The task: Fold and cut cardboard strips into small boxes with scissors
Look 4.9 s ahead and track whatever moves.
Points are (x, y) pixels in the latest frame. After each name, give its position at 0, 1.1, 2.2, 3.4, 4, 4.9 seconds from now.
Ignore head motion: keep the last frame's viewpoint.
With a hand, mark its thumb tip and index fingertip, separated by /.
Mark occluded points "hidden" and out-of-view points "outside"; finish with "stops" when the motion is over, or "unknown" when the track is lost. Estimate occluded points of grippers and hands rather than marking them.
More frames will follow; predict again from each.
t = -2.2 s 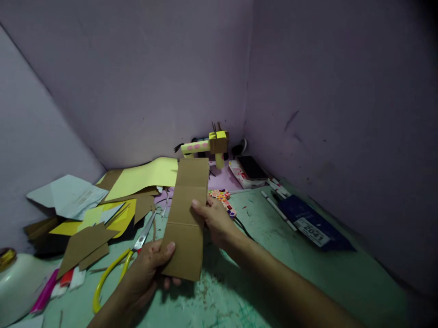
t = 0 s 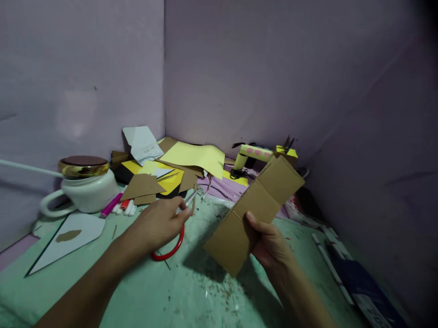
scissors with red and yellow handles: (175, 221) (197, 247) (208, 247) (215, 242) (213, 242) (210, 244)
plain brown creased cardboard strip: (255, 211) (301, 212) (308, 212) (299, 210) (298, 210) (295, 205)
cardboard strip with dark green printed side: hidden (311, 185) (320, 184) (310, 176) (312, 177) (299, 175)
left hand: (192, 211)/(187, 217) (196, 255)/(207, 227) (186, 256)/(206, 224) (195, 258)/(215, 218) (186, 262)/(211, 222) (198, 253)/(218, 219)
right hand: (246, 213)/(250, 201) (276, 214)/(281, 203) (269, 225)/(278, 209) (264, 216)/(269, 199) stops

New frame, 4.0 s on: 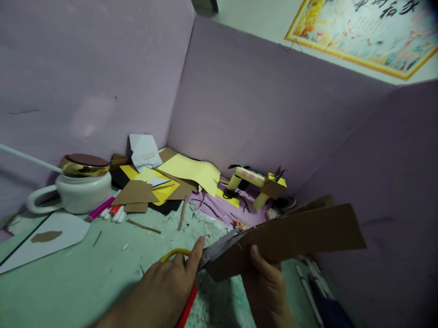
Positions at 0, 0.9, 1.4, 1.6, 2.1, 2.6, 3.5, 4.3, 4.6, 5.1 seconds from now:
scissors with red and yellow handles: (199, 262) (196, 265) (152, 228) (163, 222) hidden hidden (154, 240) (187, 212) stops
plain brown creased cardboard strip: (284, 239) (282, 233) (262, 240) (255, 244) (315, 240) (314, 248) (257, 247) (215, 261) (211, 271) (217, 284)
cardboard strip with dark green printed side: (298, 209) (287, 205) (301, 207) (306, 208) (321, 210) (318, 214) hidden (193, 255) (194, 253) (189, 274)
left hand: (169, 282)/(201, 241) (183, 273)/(208, 238) (169, 228)/(168, 220) (184, 221)/(179, 214) unknown
right hand: (252, 242)/(258, 225) (253, 239)/(257, 227) (253, 238)/(250, 229) (245, 245)/(240, 229) (269, 236)/(273, 227) (254, 246)/(258, 234) (246, 246)/(243, 225) (219, 245)/(213, 233) (220, 244)/(222, 233) (227, 244)/(230, 242)

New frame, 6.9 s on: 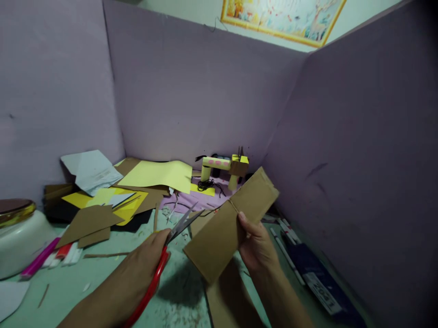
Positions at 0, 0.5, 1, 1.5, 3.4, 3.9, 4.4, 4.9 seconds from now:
scissors with red and yellow handles: (165, 246) (161, 256) (176, 250) (178, 246) (160, 256) (176, 241) (178, 263) (179, 261)
cardboard strip with dark green printed side: (231, 222) (237, 218) (239, 219) (232, 223) (228, 233) (219, 237) (220, 235) (223, 236)
left hand: (160, 258)/(175, 232) (161, 263)/(177, 243) (168, 259)/(179, 220) (176, 253)/(185, 224) (173, 248)/(181, 239) (192, 238)/(191, 228) (179, 271)/(186, 243) (176, 270)/(188, 249)
right hand: (238, 213)/(240, 207) (239, 213)/(242, 210) (231, 220)/(231, 218) (226, 223)/(229, 221) (219, 220)/(207, 249) (218, 232)/(216, 220) (215, 238)/(214, 226) (213, 239)/(210, 228)

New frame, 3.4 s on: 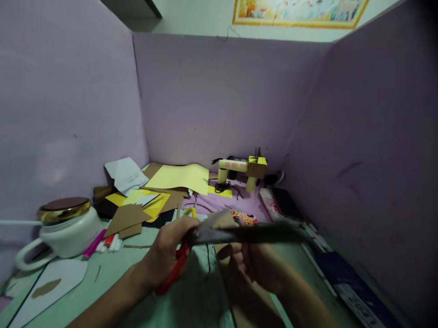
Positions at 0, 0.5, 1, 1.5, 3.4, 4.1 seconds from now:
scissors with red and yellow handles: (188, 244) (202, 234) (201, 255) (201, 253) hidden (156, 236)
cardboard strip with dark green printed side: (246, 233) (237, 236) (238, 234) (241, 235) (248, 234) (223, 254)
left hand: (196, 242)/(203, 234) (212, 234)/(211, 226) (201, 264)/(207, 240) (199, 263)/(208, 245) unknown
right hand: (237, 220)/(227, 247) (236, 230)/(234, 219) (234, 235)/(232, 225) (232, 236)/(228, 226) (240, 225)/(242, 222) (220, 248)/(220, 228)

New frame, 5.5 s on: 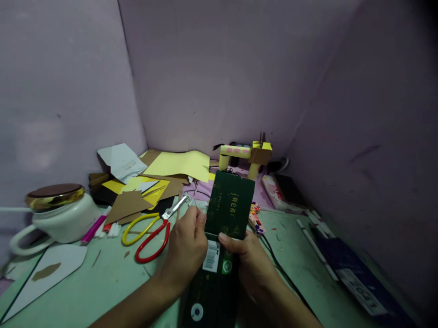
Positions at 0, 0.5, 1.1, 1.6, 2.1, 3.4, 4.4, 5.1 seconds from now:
plain brown creased cardboard strip: (242, 279) (242, 279) (242, 279) (242, 279) (242, 279) (242, 279) (254, 221) (212, 254)
cardboard strip with dark green printed side: (222, 244) (224, 239) (227, 267) (205, 247) (205, 244) (220, 251) (188, 215) (196, 254)
left hand: (205, 215)/(202, 226) (199, 203)/(196, 210) (199, 207)/(205, 237) (202, 219)/(203, 217) (201, 217)/(203, 215) (191, 207)/(185, 202) (183, 204)/(181, 201) (207, 218)/(210, 221)
right hand: (217, 238)/(219, 214) (223, 231)/(220, 216) (231, 243)/(226, 231) (248, 216)/(247, 196) (225, 223)/(221, 219) (218, 237)/(217, 228) (260, 215)/(261, 223) (228, 227)/(231, 212)

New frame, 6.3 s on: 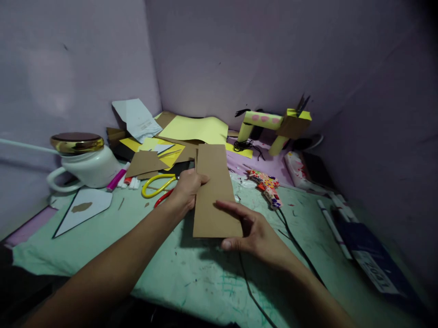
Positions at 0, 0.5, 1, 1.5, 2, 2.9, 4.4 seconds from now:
plain brown creased cardboard strip: (215, 190) (215, 189) (216, 188) (218, 187) (217, 187) (218, 186) (257, 213)
cardboard strip with dark green printed side: (196, 166) (197, 169) (197, 171) (200, 164) (200, 163) (200, 162) (245, 185)
left hand: (212, 178)/(211, 172) (213, 178)/(211, 172) (216, 177)/(213, 171) (218, 176)/(215, 169) (217, 174)/(213, 168) (218, 174)/(215, 169) (256, 207)/(250, 202)
right hand: (221, 244)/(217, 203) (219, 247)/(215, 213) (221, 234)/(215, 217) (219, 256)/(216, 214) (215, 249)/(214, 215) (215, 246)/(215, 219) (266, 187)/(256, 187)

